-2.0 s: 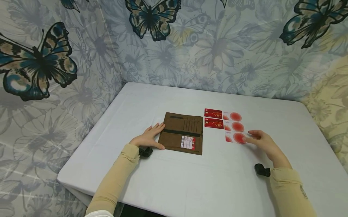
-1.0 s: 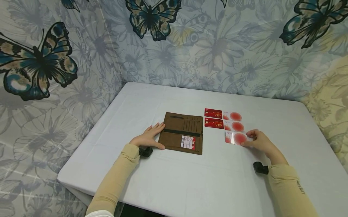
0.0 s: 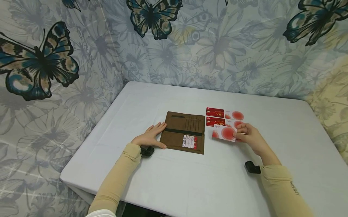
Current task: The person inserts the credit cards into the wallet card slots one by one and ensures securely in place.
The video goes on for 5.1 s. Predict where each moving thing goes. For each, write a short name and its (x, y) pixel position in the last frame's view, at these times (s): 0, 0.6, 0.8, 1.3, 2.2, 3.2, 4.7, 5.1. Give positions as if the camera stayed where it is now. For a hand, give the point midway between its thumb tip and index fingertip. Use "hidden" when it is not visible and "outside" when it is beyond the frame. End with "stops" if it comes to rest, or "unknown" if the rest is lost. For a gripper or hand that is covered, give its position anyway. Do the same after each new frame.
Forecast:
white card with red circle: (225, 133) (201, 126) (198, 124) (195, 125) (191, 125) (189, 124) (186, 124) (186, 125)
right hand: (240, 132) (215, 125) (212, 124) (209, 123) (203, 123) (201, 128) (194, 130) (194, 130)

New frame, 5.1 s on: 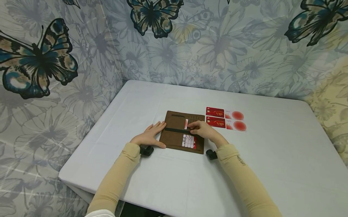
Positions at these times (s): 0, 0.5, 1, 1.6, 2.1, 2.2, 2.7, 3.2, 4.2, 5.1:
red VIP card: (216, 122) (216, 122) (216, 122) (216, 122) (215, 122) (215, 122) (216, 122) (217, 123) (215, 119) (200, 122)
right hand: (194, 129) (202, 130) (222, 121) (228, 120) (228, 123) (228, 123) (228, 124) (230, 123) (229, 118) (212, 120)

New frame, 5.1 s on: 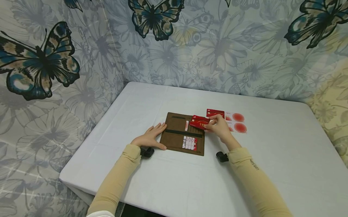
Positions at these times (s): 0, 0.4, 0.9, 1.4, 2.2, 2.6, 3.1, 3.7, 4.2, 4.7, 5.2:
red VIP card: (200, 123) (199, 125) (198, 127) (197, 127) (196, 127) (195, 127) (193, 126) (191, 126) stops
right hand: (212, 122) (210, 125) (210, 126) (208, 124) (207, 126) (207, 130) (203, 129) (199, 129) (199, 130) (198, 130) (196, 132)

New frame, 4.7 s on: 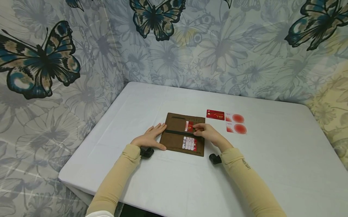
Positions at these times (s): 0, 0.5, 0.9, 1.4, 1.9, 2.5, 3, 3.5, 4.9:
right hand: (198, 131) (196, 132) (196, 132) (199, 131) (212, 133) (239, 127) (250, 124) (249, 128) (247, 132)

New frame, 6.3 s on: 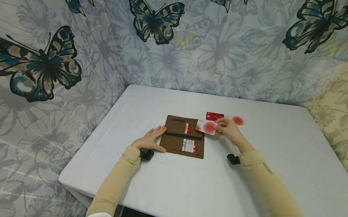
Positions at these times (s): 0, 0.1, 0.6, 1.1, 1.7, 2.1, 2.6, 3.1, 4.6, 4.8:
white card with red circle: (206, 127) (204, 127) (201, 128) (199, 130) (199, 131) (198, 130) (198, 131) (197, 130) (193, 129) (193, 129)
right hand: (219, 125) (217, 125) (214, 126) (213, 128) (210, 128) (208, 129) (210, 129) (211, 132) (202, 132) (202, 133)

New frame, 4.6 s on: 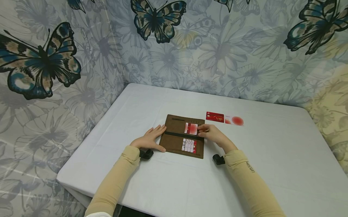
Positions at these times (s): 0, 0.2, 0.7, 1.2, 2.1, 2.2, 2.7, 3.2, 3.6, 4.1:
right hand: (203, 132) (202, 133) (201, 134) (200, 135) (199, 136) (199, 136) (198, 135) (199, 134) (204, 132) (220, 123)

